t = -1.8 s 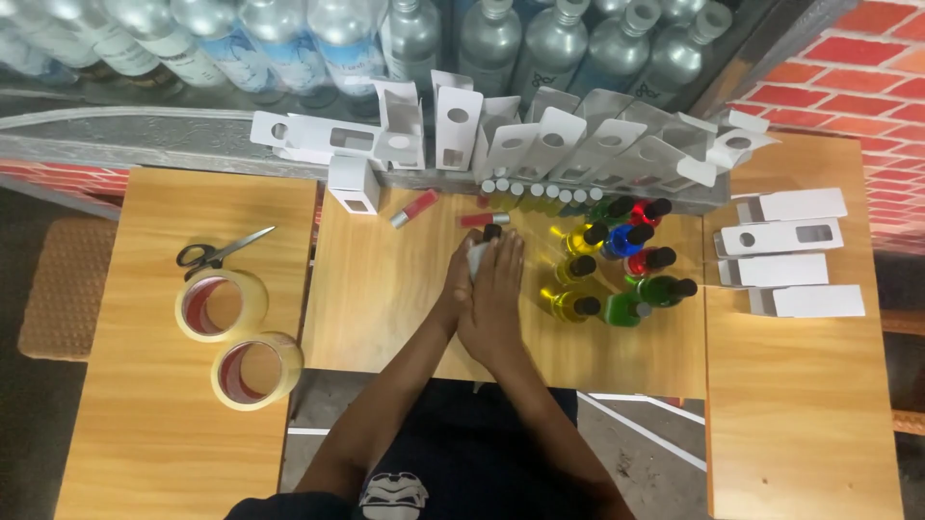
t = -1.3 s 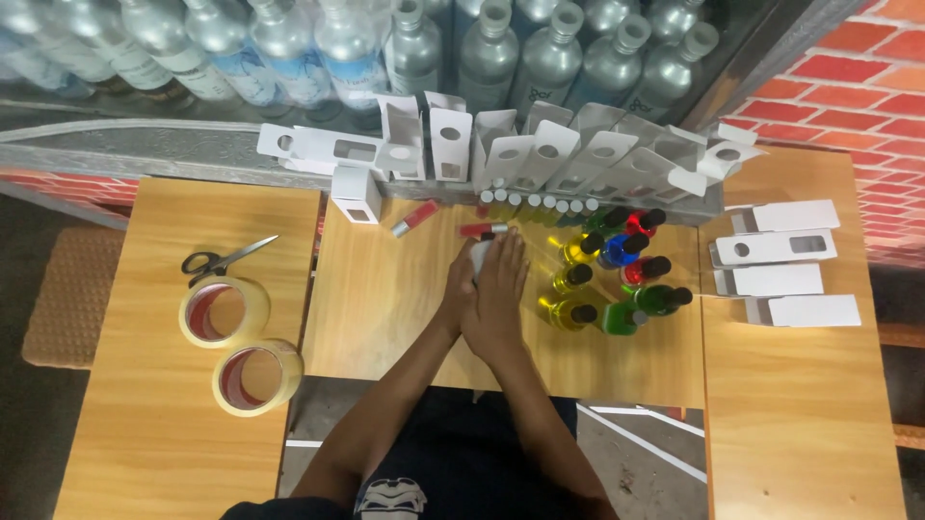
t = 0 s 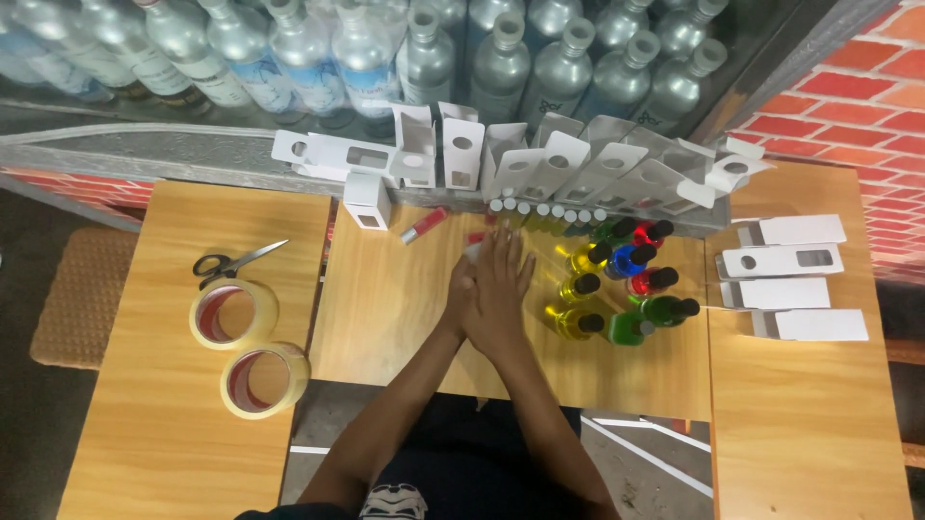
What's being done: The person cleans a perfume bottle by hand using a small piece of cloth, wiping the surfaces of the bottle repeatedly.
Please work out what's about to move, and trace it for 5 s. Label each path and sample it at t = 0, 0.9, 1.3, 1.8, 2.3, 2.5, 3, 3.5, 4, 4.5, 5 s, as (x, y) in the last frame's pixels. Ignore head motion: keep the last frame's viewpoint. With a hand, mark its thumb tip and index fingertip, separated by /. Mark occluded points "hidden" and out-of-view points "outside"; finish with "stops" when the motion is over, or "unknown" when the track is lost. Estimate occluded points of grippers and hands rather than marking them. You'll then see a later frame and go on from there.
dark blue perfume bottle with black cap: hidden (480, 245) hidden hidden hidden (495, 241) (495, 241) (496, 242) (498, 253) stops
small light grey cloth: (474, 253) hidden hidden hidden hidden (495, 254) (499, 234) (500, 262) (502, 277) (498, 274) (499, 267)
left hand: (476, 247)/(504, 221) (451, 290)/(476, 242) (502, 270)/(501, 224) (459, 284)/(476, 236) (505, 249)/(514, 266) (496, 250)/(508, 261) (490, 236)/(504, 230) (489, 240)/(516, 258) (492, 245)/(515, 264) (486, 245)/(510, 261) (488, 254)/(502, 271)
right hand: (463, 279)/(500, 234) (461, 301)/(496, 252) (467, 274)/(502, 226) (468, 280)/(502, 232) unknown

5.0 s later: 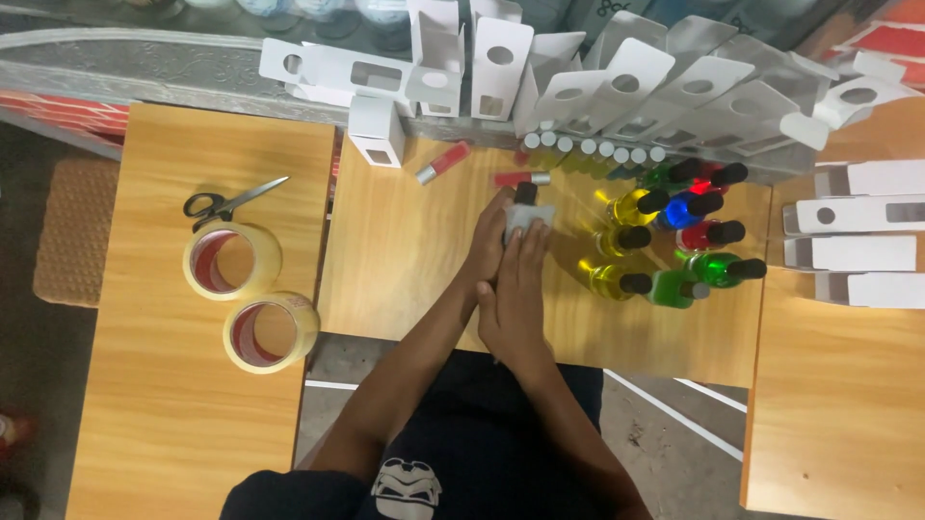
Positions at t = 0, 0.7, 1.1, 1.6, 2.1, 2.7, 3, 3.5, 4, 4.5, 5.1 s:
left hand: (514, 203)/(529, 221) (516, 201)/(530, 216) (516, 206)/(529, 219) (527, 207)/(543, 219) (526, 208)/(539, 223) (526, 204)/(541, 213) (521, 201)/(546, 199) (522, 197)/(541, 201) stops

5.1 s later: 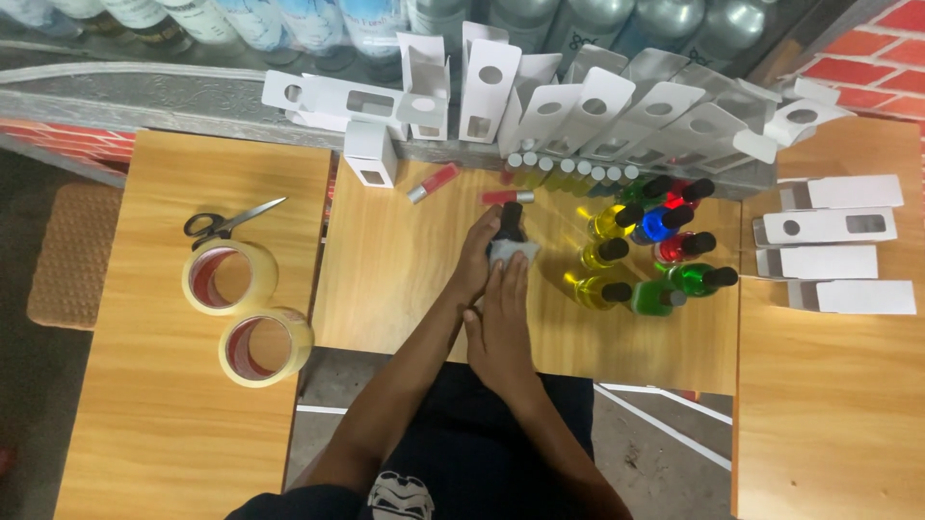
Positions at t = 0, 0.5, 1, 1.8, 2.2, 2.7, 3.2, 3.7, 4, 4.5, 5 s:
dark blue perfume bottle with black cap: (510, 228) (502, 230) (503, 231) (511, 219) (504, 229) (493, 228) (493, 225) (494, 218) (492, 223) stops
small light grey cloth: (513, 251) (508, 255) (507, 254) (515, 239) (508, 252) (499, 252) (498, 247) (498, 238) (498, 243) stops
left hand: (502, 223)/(520, 231) (504, 221)/(524, 223) (502, 221)/(517, 227) (506, 229)/(521, 240) (501, 223)/(512, 229) (487, 219)/(503, 209) (484, 218)/(501, 206) (484, 223)/(509, 206) (482, 220)/(498, 201) stops
right hand: (466, 307)/(500, 258) (462, 311)/(495, 262) (457, 312)/(490, 264) (463, 292)/(500, 247) (456, 306)/(492, 260) (454, 310)/(481, 260) (450, 308)/(479, 259) (450, 301)/(478, 250) (452, 305)/(477, 256) stops

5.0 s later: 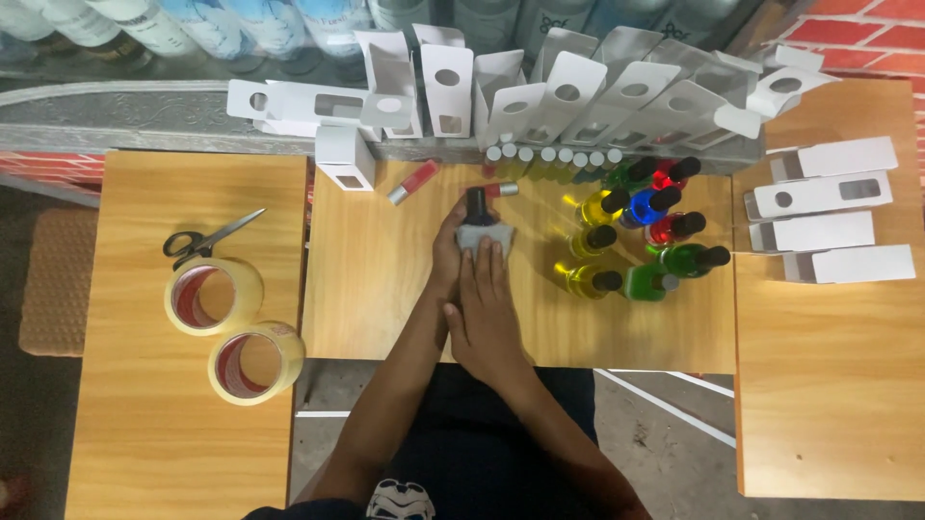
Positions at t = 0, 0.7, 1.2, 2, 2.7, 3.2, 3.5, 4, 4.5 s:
dark blue perfume bottle with black cap: (477, 214) (480, 203) (479, 207) (483, 199) (479, 188) (485, 205) (480, 200) (482, 195) (478, 191)
small light grey cloth: (484, 235) (486, 224) (485, 230) (484, 218) (481, 204) (487, 225) (484, 220) (486, 214) (481, 209)
left hand: (466, 206)/(481, 189) (472, 206)/(486, 192) (472, 198)/(485, 178) (478, 203)/(507, 204) (465, 208)/(494, 203) (488, 190)/(500, 206) (482, 194)/(499, 209) (473, 208)/(490, 217) (477, 211)/(496, 217)
right hand: (445, 302)/(464, 250) (444, 287)/(463, 237) (446, 294)/(463, 243) (445, 287)/(463, 233) (442, 271)/(463, 219) (445, 293)/(465, 240) (445, 285)/(462, 234) (442, 282)/(465, 230) (441, 284)/(463, 226)

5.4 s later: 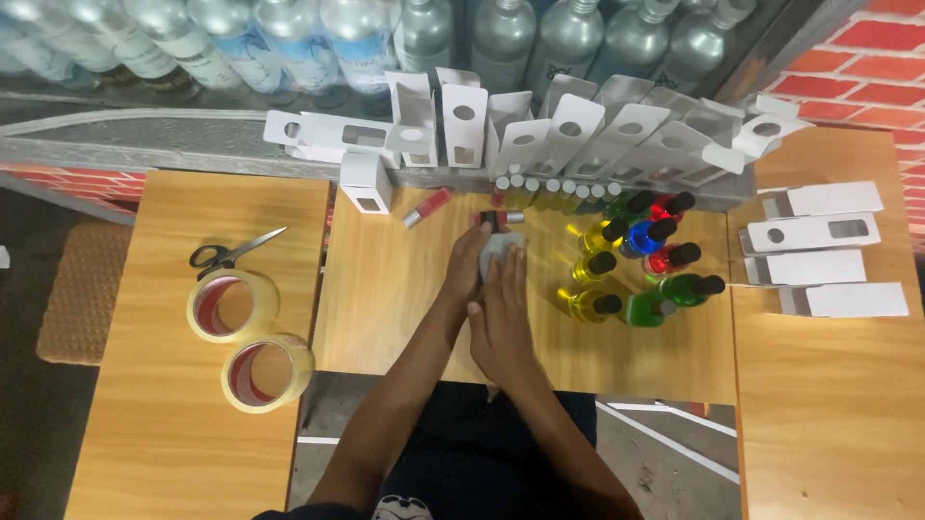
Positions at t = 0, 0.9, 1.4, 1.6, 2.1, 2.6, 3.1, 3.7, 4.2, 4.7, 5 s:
dark blue perfume bottle with black cap: (488, 227) (487, 232) (489, 238) (486, 234) (489, 239) (485, 249) (489, 253) (498, 251) (493, 241) (494, 239) (493, 257)
small light grey cloth: (499, 248) (484, 248) (481, 259) (479, 248) (488, 255) (481, 270) (485, 277) (492, 273) (486, 261) (492, 254) (490, 280)
left hand: (496, 222)/(512, 232) (488, 235)/(502, 239) (485, 240)/(492, 249) (489, 239)/(489, 248) (490, 253)/(499, 266) (483, 241)/(487, 248) (487, 237)/(491, 247) (504, 231)/(505, 246) (490, 229)/(496, 246) (489, 236)/(493, 250) (497, 227)/(507, 251)
right hand: (470, 301)/(493, 254) (454, 293)/(491, 245) (447, 305)/(486, 256) (446, 292)/(484, 245) (452, 297)/(498, 250) (449, 313)/(491, 266) (450, 317)/(494, 271) (454, 317)/(498, 271) (450, 305)/(493, 258) (457, 296)/(501, 250) (455, 320)/(497, 274)

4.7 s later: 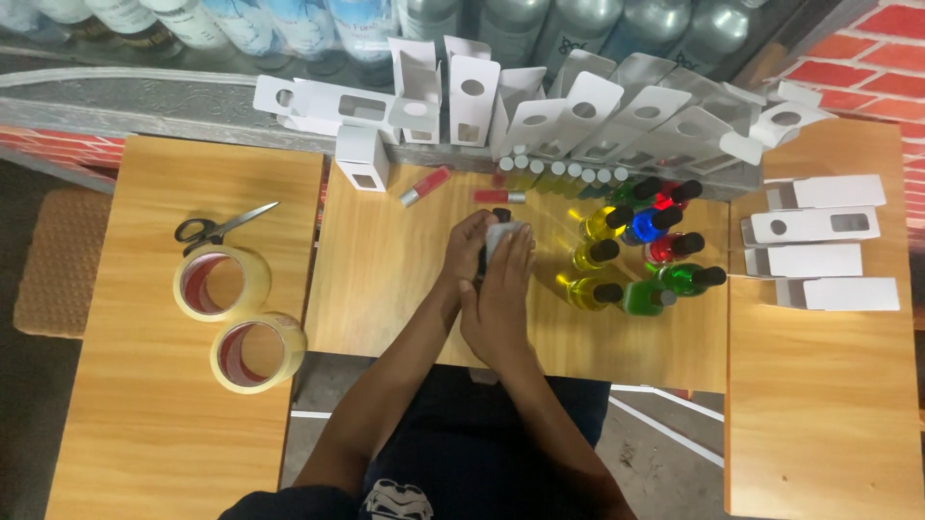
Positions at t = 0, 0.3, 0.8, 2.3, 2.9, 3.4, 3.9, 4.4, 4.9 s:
dark blue perfume bottle with black cap: (500, 220) (503, 239) (501, 235) (506, 238) (506, 237) (497, 242) (502, 231) stops
small light grey cloth: (499, 235) (495, 263) (492, 257) (501, 262) (501, 258) (494, 264) (496, 249) stops
left hand: (495, 217)/(498, 232) (508, 208)/(517, 234) (507, 211)/(512, 240) (509, 219)/(506, 239) (517, 217)/(519, 212) (501, 215)/(515, 232) (503, 216)/(514, 231) (503, 216)/(521, 233) (508, 221)/(522, 240)
right hand: (461, 278)/(509, 232) (457, 303)/(503, 257) (455, 303)/(498, 254) (460, 310)/(505, 260) (458, 306)/(501, 258) (455, 318)/(494, 264) (459, 305)/(498, 250) (454, 296)/(491, 244) (458, 296)/(498, 245)

